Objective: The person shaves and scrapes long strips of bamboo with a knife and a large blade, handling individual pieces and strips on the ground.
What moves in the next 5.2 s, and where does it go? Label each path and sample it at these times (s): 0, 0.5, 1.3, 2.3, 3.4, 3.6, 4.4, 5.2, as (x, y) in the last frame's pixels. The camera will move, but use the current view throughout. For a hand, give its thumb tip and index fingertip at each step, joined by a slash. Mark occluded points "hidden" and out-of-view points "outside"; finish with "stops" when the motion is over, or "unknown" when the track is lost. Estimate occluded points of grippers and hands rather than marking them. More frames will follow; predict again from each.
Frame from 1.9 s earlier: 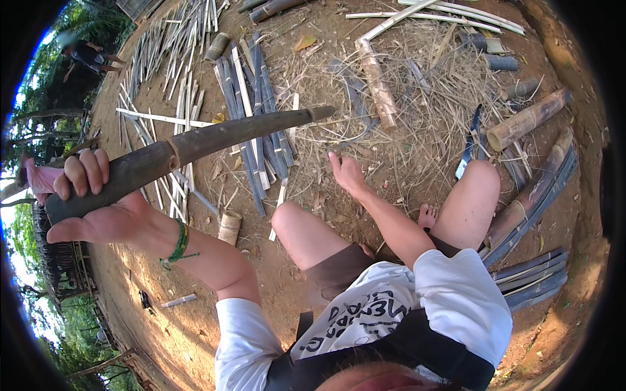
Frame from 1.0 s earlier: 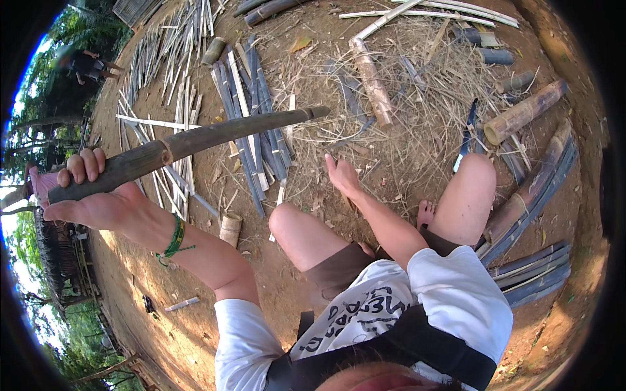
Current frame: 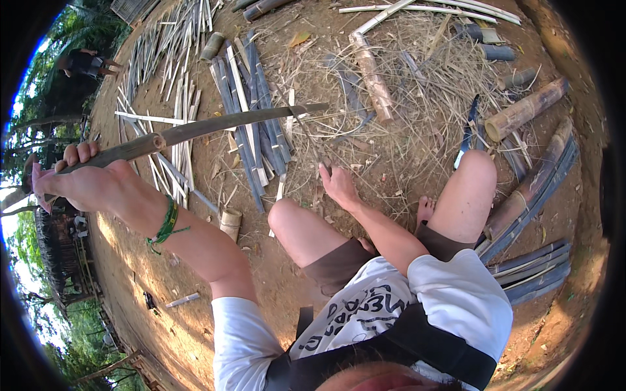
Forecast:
long split bamboo strip: (174, 137) (175, 130) (153, 133) (232, 139) (179, 123) (185, 148) (193, 112) (202, 62)
machete with wooden handle: (312, 145) (321, 151) (332, 138) (200, 123) (293, 131) (294, 138) (296, 139) (306, 120)
left hand: (33, 189)/(64, 165) (40, 170)/(67, 149) (29, 196)/(59, 150) (169, 231)/(172, 168) (68, 226)/(89, 158) (52, 243)/(84, 165) (47, 207)/(88, 130) (65, 35)/(67, 47)
right hand: (323, 164)/(329, 176) (328, 168)/(335, 179) (337, 163)/(344, 178) (280, 186)/(286, 189) (304, 149)/(313, 169) (316, 178)/(325, 191) (303, 153)/(307, 164) (318, 134)/(323, 151)

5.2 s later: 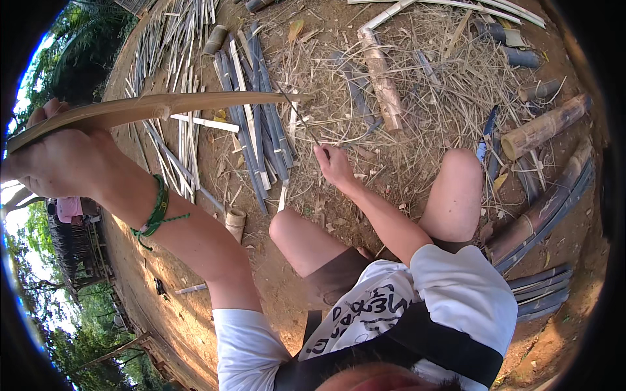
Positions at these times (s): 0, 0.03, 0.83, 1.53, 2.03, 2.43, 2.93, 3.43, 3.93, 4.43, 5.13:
long split bamboo strip: (171, 104) (172, 100) (154, 108) (147, 182) (160, 186) (162, 181) (159, 159) (161, 154) (172, 134) (162, 142) (169, 144)
machete with wooden handle: (307, 129) (315, 133) (299, 113) (206, 129) (227, 144) (208, 142) (252, 125) (216, 140) (234, 122) (284, 123) (300, 129)
left hand: (22, 133)/(33, 127) (24, 125)/(32, 124) (23, 159)/(38, 113) (55, 262)/(53, 221) (72, 290)/(66, 251) (62, 285)/(58, 244) (49, 261)/(51, 221) (46, 257)/(51, 215) (37, 257)/(43, 205) (40, 246)/(53, 211) (45, 260)/(55, 218)
right hand: (319, 145)/(324, 162) (321, 145)/(325, 160) (310, 145)/(314, 167) (254, 182)/(265, 200) (269, 188)/(281, 196) (266, 183)/(284, 190) (287, 161)/(302, 172) (274, 175)/(293, 184) (285, 157)/(299, 164) (301, 145)/(315, 164) (315, 145)/(325, 166)

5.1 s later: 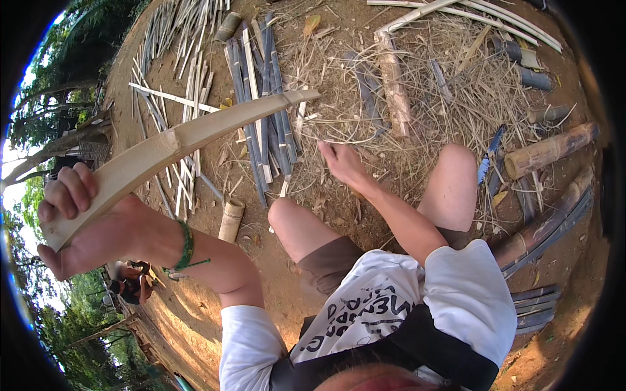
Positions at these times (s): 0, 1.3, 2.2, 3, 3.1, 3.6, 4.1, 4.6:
long split bamboo strip: (178, 140) (172, 128) (167, 123) (165, 135) (165, 120) (162, 108) (155, 124) (148, 141)
machete with wooden handle: (308, 128) (277, 119) (313, 111) (311, 115) (331, 112) (334, 112) (328, 111) (342, 118)
left hand: (46, 256)/(58, 213) (33, 230)/(44, 193) (32, 206)/(48, 179) (34, 222)/(45, 195) (30, 207)/(42, 180) (28, 172)/(47, 147) (24, 148)/(46, 129) (27, 150)/(50, 118)
right hand: (321, 145)/(330, 167) (310, 146)/(320, 165) (322, 123)/(332, 144) (325, 125)/(337, 146) (335, 123)/(345, 142) (342, 120)/(354, 134) (339, 117)/(348, 134) (351, 122)/(361, 140)

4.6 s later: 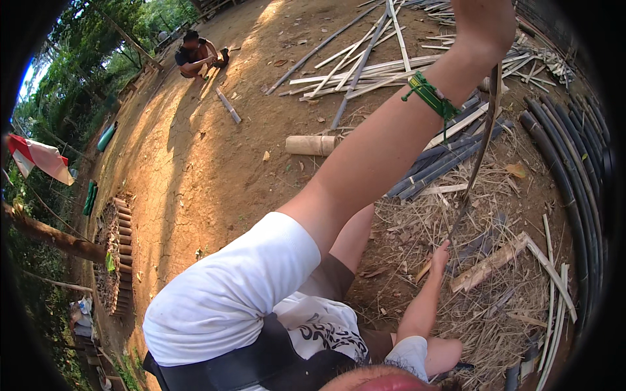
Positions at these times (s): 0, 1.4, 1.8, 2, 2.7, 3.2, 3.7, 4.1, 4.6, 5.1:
long split bamboo strip: (493, 108) (530, 131) (541, 138) (544, 238) (563, 258) (403, 134) (331, 113) (402, 99) (492, 91) (520, 158)
machete with wooden handle: (454, 229) (438, 244) (448, 239) (424, 267) (424, 267) (424, 267) (429, 252) (431, 250) (444, 260) (495, 266)
right hand: (450, 237)/(435, 250) (433, 246)/(422, 259) (421, 241)/(437, 250) (468, 200)/(502, 206) unknown

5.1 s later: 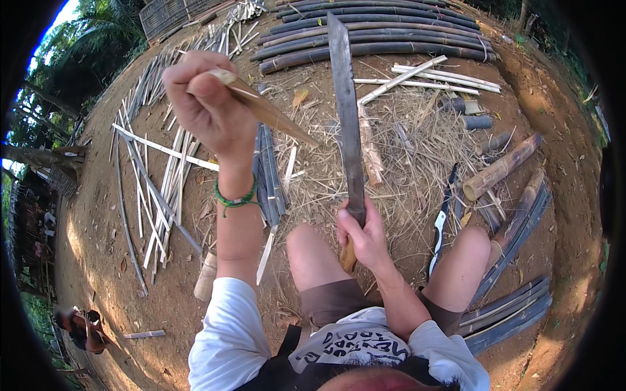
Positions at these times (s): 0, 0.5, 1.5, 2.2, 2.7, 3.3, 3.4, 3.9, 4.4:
long split bamboo strip: (262, 108) (361, 157) (406, 159) (423, 173) (409, 173) (375, 168) (366, 166) (409, 177) (413, 161)
machete with wooden handle: (350, 142) (382, 140) (450, 135) (458, 160) (474, 185) (442, 169) (437, 174) (393, 186) (427, 201)
left hand: (202, 91)/(213, 72) (362, 163)/(319, 132) (439, 167)/(397, 140) (452, 178)/(416, 154) unknown
right hand: (343, 209)/(343, 208) (407, 252)/(375, 260) (446, 240)/(425, 252) (433, 238)/(423, 246) (443, 238)/(431, 246) (416, 224)/(411, 239) (409, 222)/(404, 235) (366, 202)/(367, 218) (365, 216)/(360, 222)

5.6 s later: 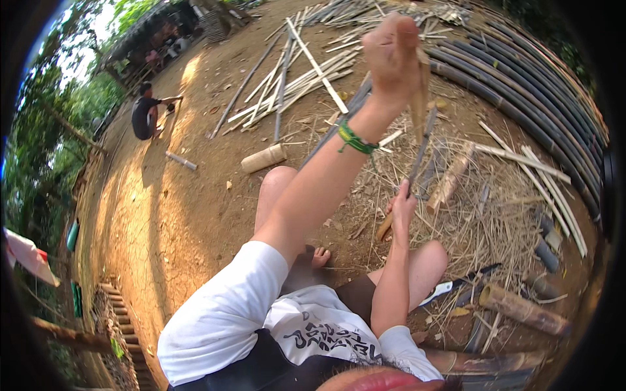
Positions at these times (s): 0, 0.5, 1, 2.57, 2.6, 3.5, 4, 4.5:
long split bamboo strip: (421, 98) (418, 62) (394, 124) (336, 98) (332, 98) (344, 67) (348, 59) (343, 58)
machete with wooden handle: (415, 168) (415, 168) (415, 178) (392, 123) (389, 121) (386, 166) (382, 200) (388, 169)
left hand: (409, 21)/(412, 48) (402, 10)/(403, 41) (429, 54)/(415, 54) outside outside outside outside outside
right hand: (408, 183)/(400, 198) (405, 178)/(400, 195) (403, 182)/(399, 197) (386, 143)/(373, 157) (383, 141)/(370, 155) (373, 178)/(369, 195) (383, 202)/(384, 212) (375, 181)/(375, 190)

